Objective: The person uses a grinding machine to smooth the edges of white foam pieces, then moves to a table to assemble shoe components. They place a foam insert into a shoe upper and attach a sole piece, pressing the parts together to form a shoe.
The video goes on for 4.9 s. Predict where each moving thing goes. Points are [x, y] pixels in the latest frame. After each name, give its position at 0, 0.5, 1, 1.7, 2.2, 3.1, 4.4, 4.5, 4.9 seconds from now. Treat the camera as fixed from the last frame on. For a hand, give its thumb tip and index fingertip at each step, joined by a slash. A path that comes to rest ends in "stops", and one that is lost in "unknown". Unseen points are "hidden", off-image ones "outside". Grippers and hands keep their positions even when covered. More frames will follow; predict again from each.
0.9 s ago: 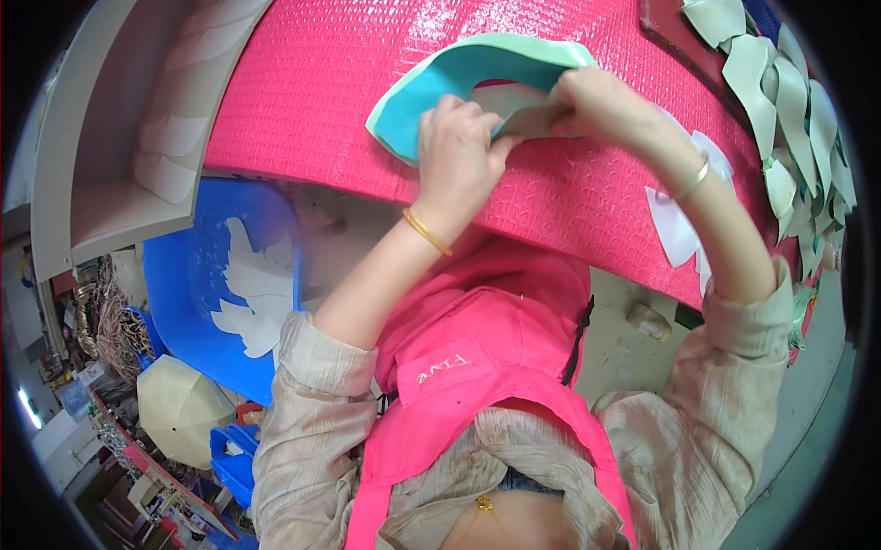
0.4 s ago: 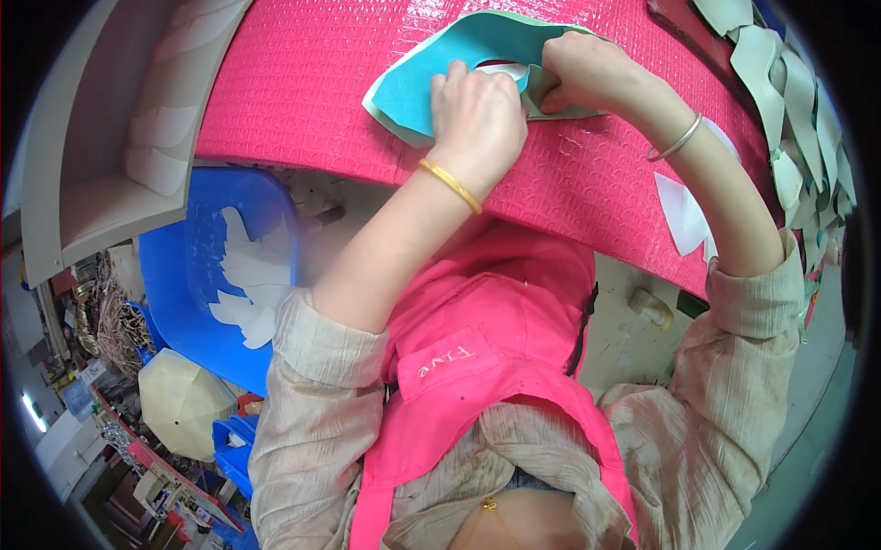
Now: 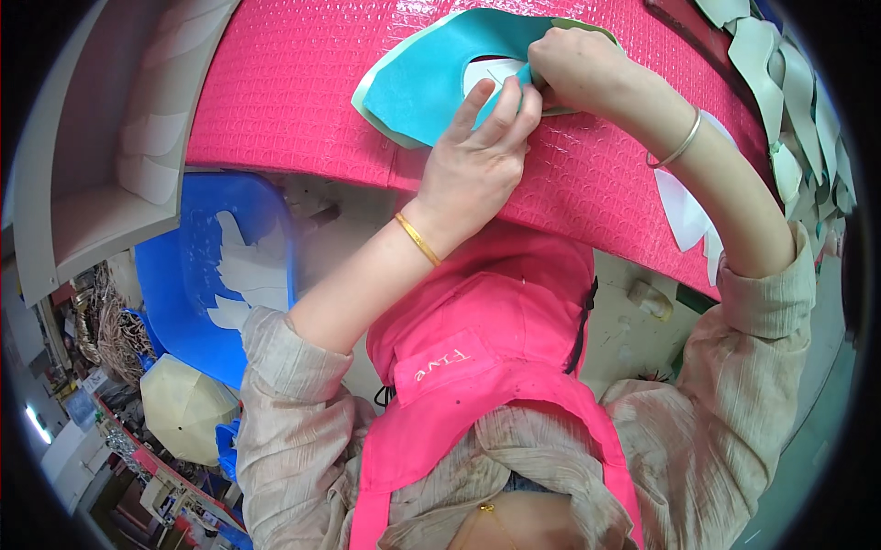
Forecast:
mint green shoe upper with teal lining: [468, 66] [472, 72] [480, 68] [472, 61] [472, 63] [474, 66] [492, 58] stops
left hand: [516, 145]/[521, 116] [529, 148]/[536, 113] [548, 146]/[554, 111] [436, 70]/[528, 76] [484, 99]/[519, 92] [536, 141]/[539, 105] [486, 151]/[559, 134] [489, 151]/[544, 133] [491, 189]/[550, 142]
right hand: [554, 89]/[558, 79] [552, 85]/[546, 75] [558, 91]/[555, 77] [560, 83]/[555, 80] [560, 87]/[549, 79] [555, 91]/[540, 68] [578, 184]/[577, 167] [578, 171]/[581, 161] [567, 203]/[585, 183]

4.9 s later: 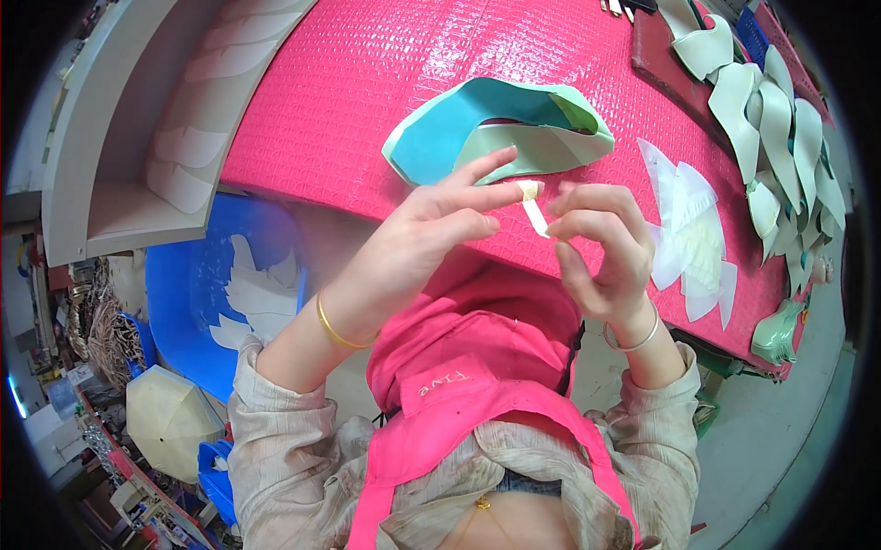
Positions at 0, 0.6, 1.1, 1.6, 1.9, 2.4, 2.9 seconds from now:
left hand: [487, 227]/[534, 193] [434, 194]/[503, 182] [488, 261]/[514, 237] [466, 225]/[492, 206] [474, 255]/[499, 222] [541, 205]/[551, 175] [540, 210]/[546, 171]
right hand: [546, 240]/[557, 223] [543, 259]/[562, 277] [534, 197]/[542, 189] [496, 262]/[493, 285] [493, 250]/[486, 226] [502, 125]/[502, 109] [552, 151]/[541, 122]

